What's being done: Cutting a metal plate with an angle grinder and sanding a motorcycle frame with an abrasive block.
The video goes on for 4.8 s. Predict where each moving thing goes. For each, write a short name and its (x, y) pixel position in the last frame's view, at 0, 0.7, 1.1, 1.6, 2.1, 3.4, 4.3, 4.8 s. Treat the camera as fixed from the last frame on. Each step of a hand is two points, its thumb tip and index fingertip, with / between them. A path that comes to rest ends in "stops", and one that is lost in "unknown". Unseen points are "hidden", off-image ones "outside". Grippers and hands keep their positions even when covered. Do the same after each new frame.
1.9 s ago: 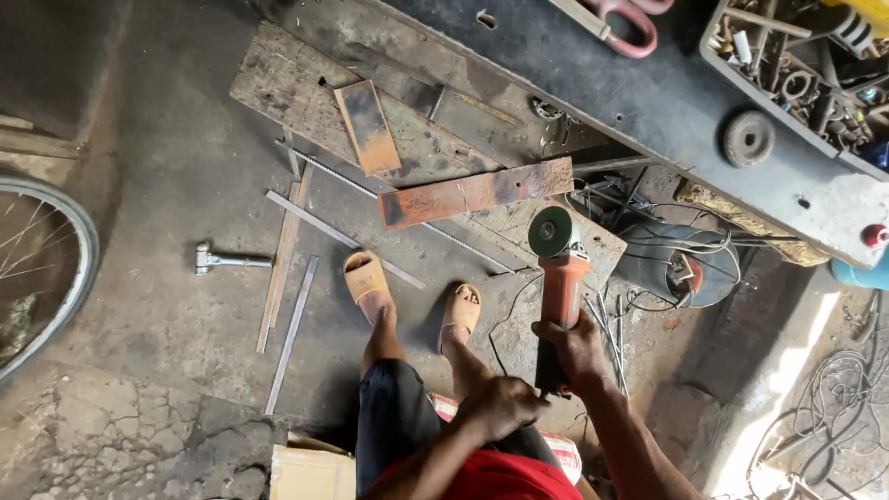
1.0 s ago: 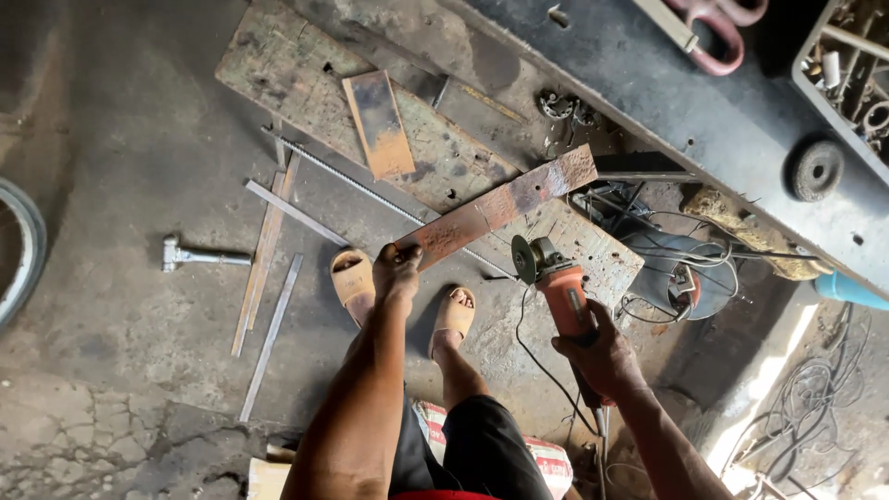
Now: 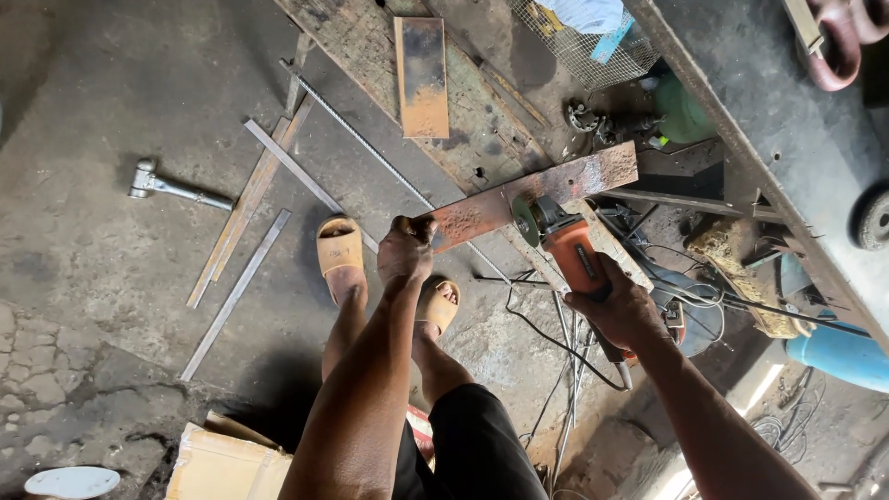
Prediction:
orange angle grinder: (578, 264) (573, 262) (570, 256) (567, 254) stops
right hand: (566, 299)/(593, 253) (565, 290)/(585, 251) (555, 279)/(576, 240) (549, 280)/(573, 255) (560, 285)/(576, 257) (561, 285)/(576, 257) (556, 292)/(562, 287) (548, 283)/(571, 263)

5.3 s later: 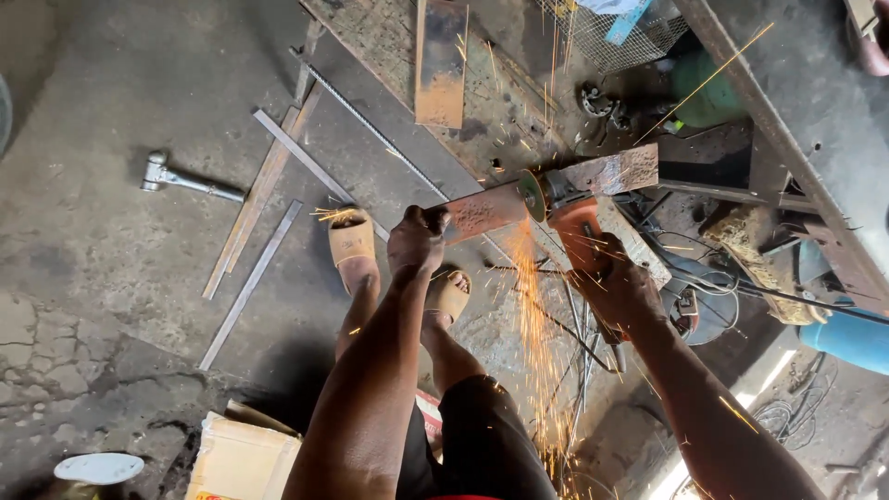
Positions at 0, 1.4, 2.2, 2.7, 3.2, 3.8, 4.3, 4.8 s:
right hand: (569, 274)/(593, 247) (571, 283)/(596, 248) (567, 271)/(586, 241) (570, 278)/(595, 272) (560, 269)/(584, 252) (560, 276)/(585, 261) (562, 287)/(590, 273) (569, 292)/(592, 261)

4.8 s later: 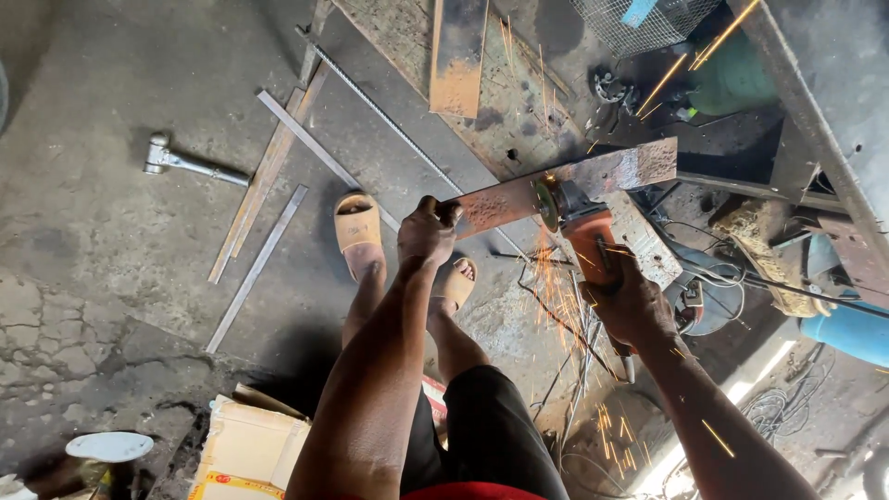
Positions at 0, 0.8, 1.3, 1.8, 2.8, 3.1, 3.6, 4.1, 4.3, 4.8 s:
orange angle grinder: (597, 254) (597, 256) (595, 248) (595, 230) (593, 237) stops
right hand: (584, 288)/(608, 256) (581, 288)/(606, 259) (585, 281)/(607, 255) (575, 258)/(605, 221) (585, 279)/(598, 279) (587, 272)/(607, 234) (583, 268)/(608, 236) (585, 272)/(609, 240) stops

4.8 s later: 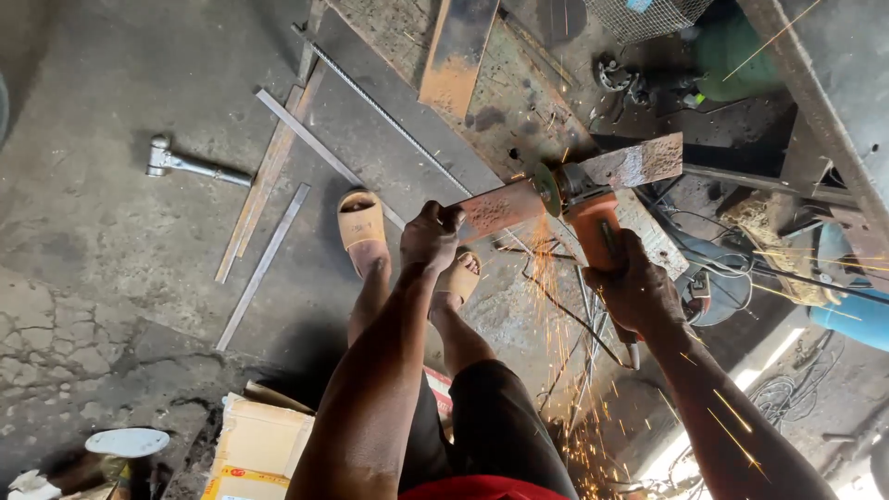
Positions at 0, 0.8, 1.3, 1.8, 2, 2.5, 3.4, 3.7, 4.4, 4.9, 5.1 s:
left hand: (461, 211)/(445, 223) (460, 217)/(445, 228) (463, 216)/(447, 228) (456, 226)/(448, 228) (461, 226)/(459, 227) (461, 224)/(460, 226) (461, 222)/(458, 226) (461, 226)/(458, 227) (460, 233)/(460, 228) (457, 226)/(444, 229) (465, 249)/(460, 227)
right hand: (591, 276)/(614, 242) (580, 264)/(607, 244) (588, 275)/(612, 242) (593, 277)/(617, 253) (588, 273)/(611, 237) (593, 283)/(612, 248) (589, 284)/(617, 246) (587, 272)/(608, 236) (583, 277)/(616, 263) (587, 278)/(609, 243) (589, 278)/(593, 266)

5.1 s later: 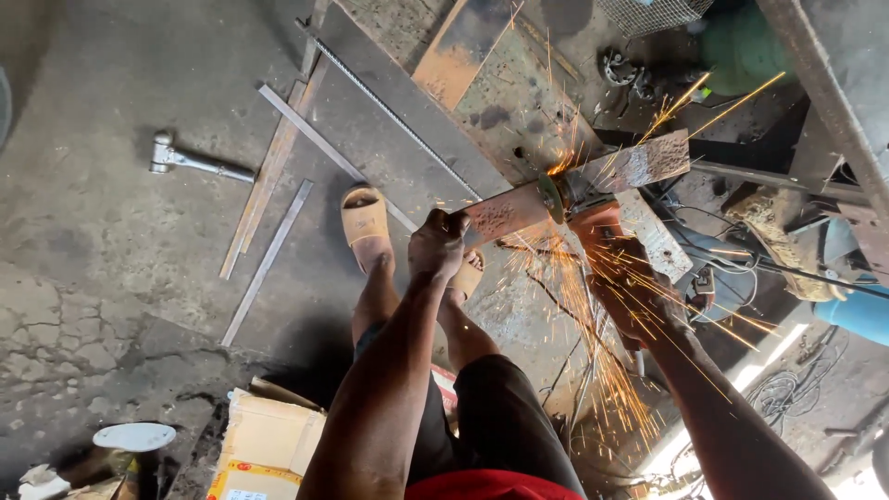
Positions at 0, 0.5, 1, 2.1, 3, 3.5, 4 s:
orange angle grinder: (604, 246) (602, 235) (605, 245) (635, 359) (726, 395) (705, 438) (692, 462)
long rusty metal plate with a hole: (571, 190) (569, 188) (563, 189) (609, 170) stops
short reddish rusty metal piece: hidden hidden hidden (489, 175) (500, 129) stops
left hand: (468, 247)/(464, 226) (468, 240)/(462, 227) (459, 249)/(462, 223) (457, 187)/(450, 199) (660, 491)/(669, 422) outside/(638, 441) outside/(673, 494)
right hand: (593, 277)/(598, 264) (588, 268)/(615, 235) (598, 280)/(621, 243) (617, 387)/(630, 363) (698, 392)/(681, 384) (672, 438)/(660, 430) (689, 483)/(650, 431)

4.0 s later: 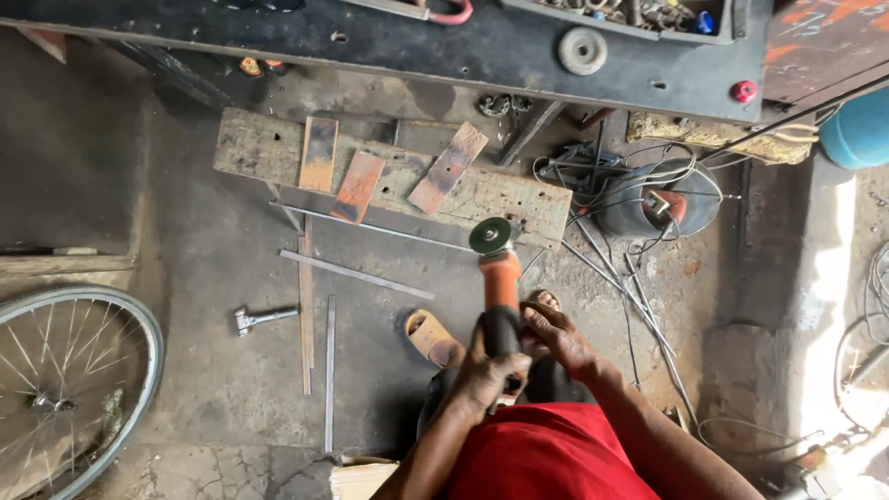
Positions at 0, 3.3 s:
orange angle grinder: (500, 292) (495, 216)
left hand: (525, 360)/(508, 322) (443, 200)/(441, 205)
right hand: (526, 313)/(518, 302) (708, 409)/(715, 399)

